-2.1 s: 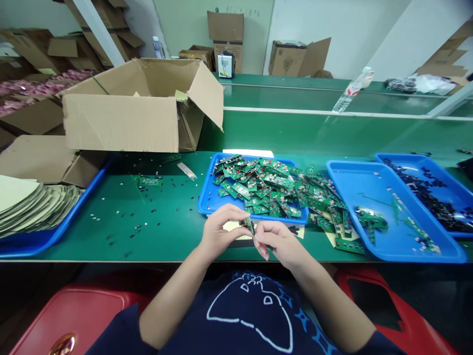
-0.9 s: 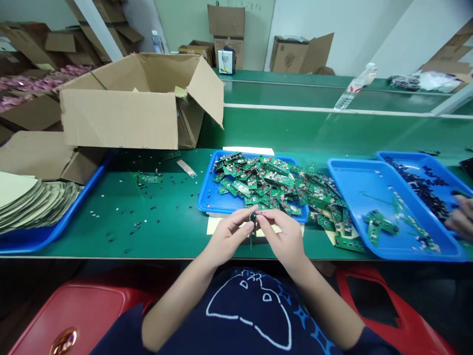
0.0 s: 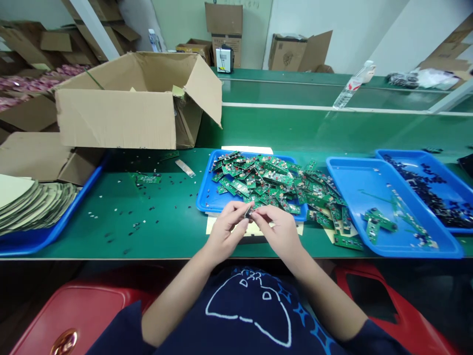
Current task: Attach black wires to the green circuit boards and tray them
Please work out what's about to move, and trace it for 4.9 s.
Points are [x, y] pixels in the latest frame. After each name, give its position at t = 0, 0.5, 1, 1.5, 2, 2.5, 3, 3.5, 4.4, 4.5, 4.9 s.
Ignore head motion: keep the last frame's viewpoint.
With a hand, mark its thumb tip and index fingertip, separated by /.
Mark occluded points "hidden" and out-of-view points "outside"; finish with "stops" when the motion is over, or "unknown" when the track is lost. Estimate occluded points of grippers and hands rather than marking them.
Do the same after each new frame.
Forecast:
green circuit board: [247, 214] [243, 216] [241, 218] [246, 227] [247, 224] [250, 222] [251, 222] [246, 228] [382, 216] stops
short black wire strip: [253, 211] [246, 209] [246, 214] [251, 222] [260, 229] [257, 227] [258, 228] [267, 209] [288, 223] [290, 224] [298, 228]
left hand: [248, 222]/[257, 203] [242, 213]/[253, 206] [242, 218]/[251, 209] [249, 229]/[259, 229] [241, 225]/[254, 219] [243, 224]/[254, 215] [250, 229]/[261, 214] [251, 222]/[260, 225] [258, 242]/[262, 234] [257, 239]/[262, 231] [286, 236]/[289, 225]
right hand: [254, 215]/[251, 220] [255, 218]/[246, 208] [255, 219]/[253, 199] [261, 221]/[248, 217] [259, 218]/[258, 233] [254, 225]/[258, 237] [255, 227]/[261, 237] [264, 218]/[265, 214] [390, 214]/[409, 207] [362, 218]/[360, 210] [293, 233]/[289, 226]

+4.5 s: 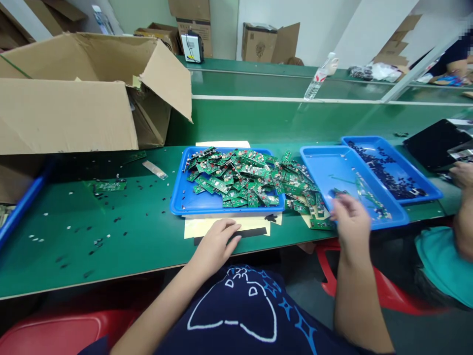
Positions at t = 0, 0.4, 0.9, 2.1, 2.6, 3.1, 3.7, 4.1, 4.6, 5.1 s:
green circuit board: hidden hidden hidden hidden hidden hidden [227, 182] [203, 186] [209, 205] [233, 249]
green circuit board: hidden hidden hidden hidden hidden hidden hidden [242, 249] [243, 254] [244, 260]
long black wire strip: [248, 231] [248, 231] [248, 231] [248, 231] [255, 220] [335, 198] [269, 228] [239, 214] [234, 208] [236, 206]
left hand: [238, 238]/[243, 229] [267, 230]/[269, 218] [270, 239]/[267, 221] [199, 246]/[202, 230] [194, 245]/[205, 237] [197, 238]/[195, 227] [233, 177]/[233, 177] [204, 183]/[198, 189] [202, 208]/[197, 210] [237, 254]/[236, 241]
right hand: [332, 203]/[330, 196] [274, 226]/[270, 219] [280, 217]/[287, 224] [202, 241]/[199, 243] [273, 204]/[273, 204] [346, 188]/[360, 186] [270, 205]/[276, 200] [235, 199]/[245, 191] [231, 205]/[233, 195] [231, 206]/[231, 198]

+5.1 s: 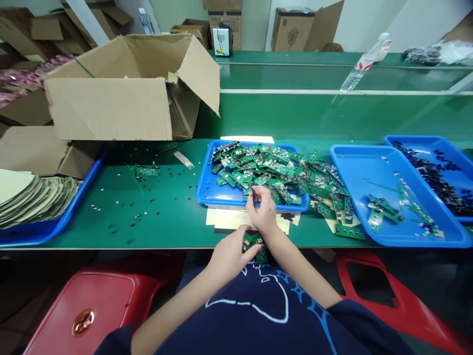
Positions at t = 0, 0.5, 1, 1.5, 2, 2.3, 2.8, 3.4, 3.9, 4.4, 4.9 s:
green circuit board: [249, 240] [235, 234] [217, 184] [227, 201] [233, 211] [234, 222] [236, 228] [239, 229] [237, 226] [247, 222] [237, 217]
green circuit board: [259, 251] [246, 244] [228, 216] [241, 223] stops
long black wire strip: [255, 199] [278, 213] [281, 214] [248, 204] [251, 203] [241, 215] [245, 213] [245, 212] [249, 208] [263, 213] [268, 222]
left hand: [253, 244]/[253, 232] [248, 238]/[241, 238] [231, 186]/[223, 185] [217, 179]/[227, 180] [230, 203]/[227, 200] [244, 234]/[243, 235] [243, 219]/[254, 213] [248, 214]/[256, 213] [239, 207]/[249, 203] [250, 227]/[255, 225] [239, 224]/[250, 218]
right hand: [251, 199]/[251, 190] [282, 183]/[289, 181] [285, 185]/[291, 183] [243, 212]/[251, 200] [246, 214]/[253, 201] [244, 221]/[240, 213] [250, 220]/[240, 193] [248, 220]/[235, 198] [252, 213]/[245, 213] [265, 211]/[255, 189] [267, 210]/[261, 216]

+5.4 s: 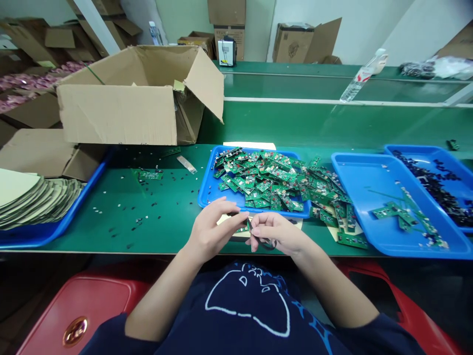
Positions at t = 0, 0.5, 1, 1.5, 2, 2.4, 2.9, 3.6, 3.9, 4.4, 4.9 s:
long black wire strip: [265, 243] [269, 239] [266, 238] [253, 226] [251, 212] [252, 212] [254, 214] [285, 252] [280, 254] [284, 247] [282, 245]
left hand: [241, 224]/[248, 218] [241, 225]/[249, 219] [248, 229]/[251, 218] [244, 217]/[253, 204] [245, 212]/[251, 205] [245, 214]/[250, 210] [248, 222]/[253, 219] [243, 236]/[261, 232] [240, 228]/[253, 218] [247, 232]/[260, 222] [249, 227]/[255, 207]
right hand: [249, 231]/[254, 235] [252, 228]/[260, 237] [248, 227]/[256, 235] [247, 221]/[250, 216] [254, 214]/[251, 218] [256, 212]/[252, 217] [263, 217]/[253, 216] [266, 215]/[264, 228] [256, 230]/[260, 238] [255, 234]/[261, 240] [259, 225]/[262, 222]

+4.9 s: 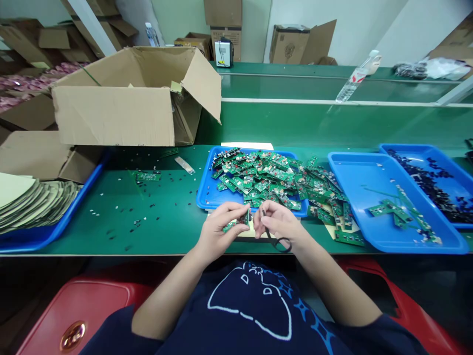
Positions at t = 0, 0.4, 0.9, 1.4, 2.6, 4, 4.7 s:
green circuit board: [241, 219] [254, 224] hidden hidden [376, 208] stops
green circuit board: [231, 228] [234, 228] [236, 228] [234, 225] [234, 222] [241, 236] [245, 236]
long black wire strip: [279, 245] [271, 241] [368, 209] [352, 221] [250, 238] [258, 244] [263, 244]
left hand: [247, 227]/[252, 207] [257, 237]/[262, 219] [235, 234]/[233, 226] [226, 228]/[228, 231] [253, 223]/[252, 224] [249, 227]/[249, 235] [251, 226]/[255, 236]
right hand: [256, 225]/[260, 222] [259, 230]/[260, 215] [357, 203]/[374, 199] [342, 202]/[354, 203] [258, 230]/[252, 223] [252, 229]/[254, 234] [254, 225]/[256, 231]

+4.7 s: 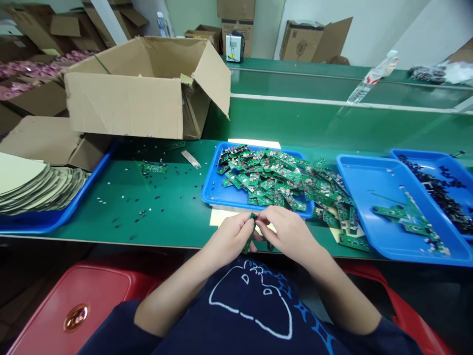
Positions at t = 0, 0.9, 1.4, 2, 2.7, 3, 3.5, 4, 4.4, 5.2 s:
green circuit board: [250, 232] [247, 230] [246, 238] [241, 214] [248, 212] [249, 216] [249, 208] [251, 221] [251, 230] [248, 217]
long black wire strip: [268, 241] [273, 241] [260, 222] [262, 216] [277, 247] [279, 244] [273, 243] [258, 206] [262, 213] [281, 239]
left hand: [257, 222]/[259, 233] [252, 214]/[257, 225] [256, 227]/[253, 248] [240, 220]/[255, 208] [245, 216]/[253, 204] [251, 225]/[256, 207] [251, 217]/[250, 197] [252, 227]/[257, 207] [254, 233]/[263, 225] [240, 223]/[254, 219]
right hand: [260, 221]/[261, 228] [263, 221]/[262, 207] [263, 219]/[256, 221] [379, 209]/[354, 193] [258, 220]/[258, 234] [254, 221]/[258, 232] [255, 219]/[253, 201] [262, 208]/[257, 207] [268, 209]/[259, 211] [261, 227]/[263, 239]

